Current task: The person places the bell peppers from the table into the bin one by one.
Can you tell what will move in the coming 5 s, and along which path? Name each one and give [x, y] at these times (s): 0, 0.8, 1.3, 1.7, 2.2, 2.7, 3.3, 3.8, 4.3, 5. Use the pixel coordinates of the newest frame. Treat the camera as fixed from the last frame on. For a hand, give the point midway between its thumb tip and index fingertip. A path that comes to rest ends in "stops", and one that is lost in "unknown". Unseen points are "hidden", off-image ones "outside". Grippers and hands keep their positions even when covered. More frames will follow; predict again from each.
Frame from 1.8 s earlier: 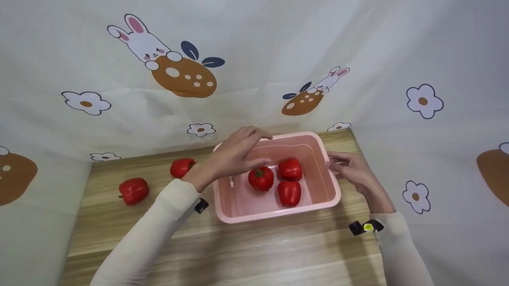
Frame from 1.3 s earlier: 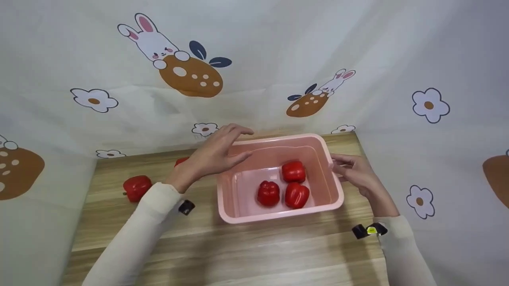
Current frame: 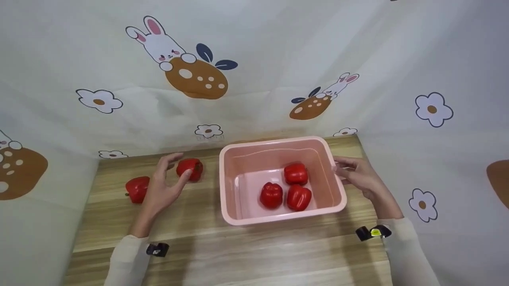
left hand: [184, 165] [168, 188] [171, 190] [175, 185] [181, 177] [185, 170] [191, 164] [192, 168] [189, 171] [187, 171]

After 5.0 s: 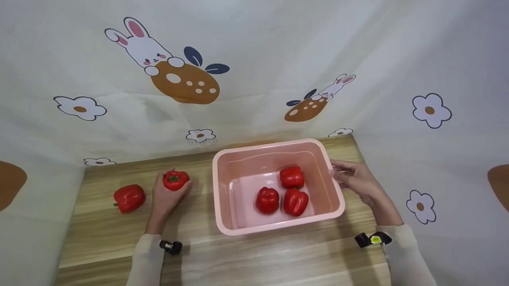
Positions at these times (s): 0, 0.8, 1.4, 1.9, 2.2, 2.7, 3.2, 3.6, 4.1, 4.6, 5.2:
red bell pepper: [176, 180] [171, 183] [173, 178] [178, 171] [185, 165] [201, 158] [220, 154] [237, 153] [250, 158] [256, 170] [252, 198]
left hand: [179, 177] [174, 179] [177, 175] [183, 168] [191, 163] [207, 156] [228, 153] [245, 154] [260, 162] [265, 159] [252, 153]

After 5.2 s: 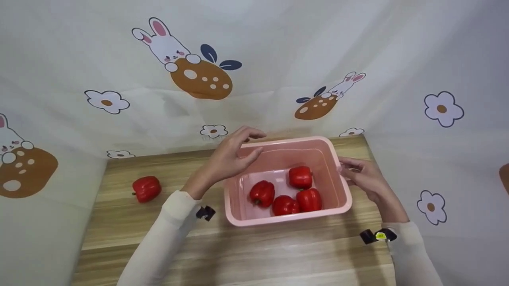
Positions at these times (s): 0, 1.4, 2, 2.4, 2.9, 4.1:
left hand: [262, 147] [195, 168] [171, 183] [161, 191] [150, 208] [143, 212]

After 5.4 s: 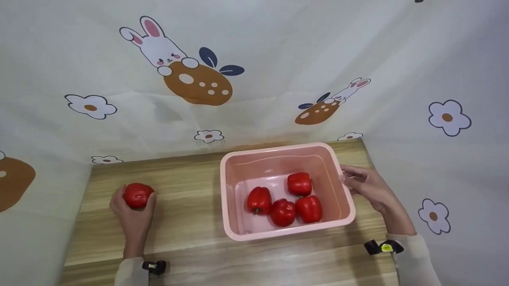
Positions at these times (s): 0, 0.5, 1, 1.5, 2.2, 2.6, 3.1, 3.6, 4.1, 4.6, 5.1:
red bell pepper: [138, 195] [140, 194] [137, 199] [141, 201] [144, 201] [149, 199] [161, 194] [176, 185] [192, 180] [208, 176] [217, 174]
left hand: [136, 192] [141, 188] [137, 194] [140, 194] [142, 193] [147, 191] [158, 187] [175, 179] [194, 174] [213, 171] [225, 172]

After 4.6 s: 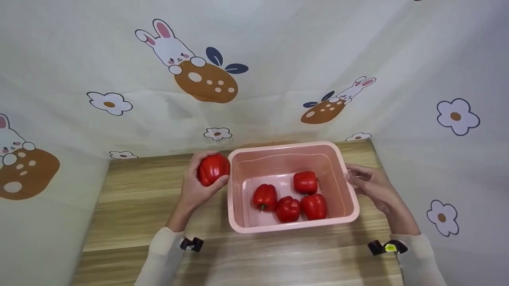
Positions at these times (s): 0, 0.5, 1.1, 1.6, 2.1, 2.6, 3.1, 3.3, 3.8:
red bell pepper: [214, 170] [223, 168] [235, 165] [244, 161] [253, 171] [252, 178] [254, 184] stops
left hand: [219, 166] [231, 167] [244, 164] [257, 163] [265, 174] [258, 170] [237, 170] [227, 172] [216, 176]

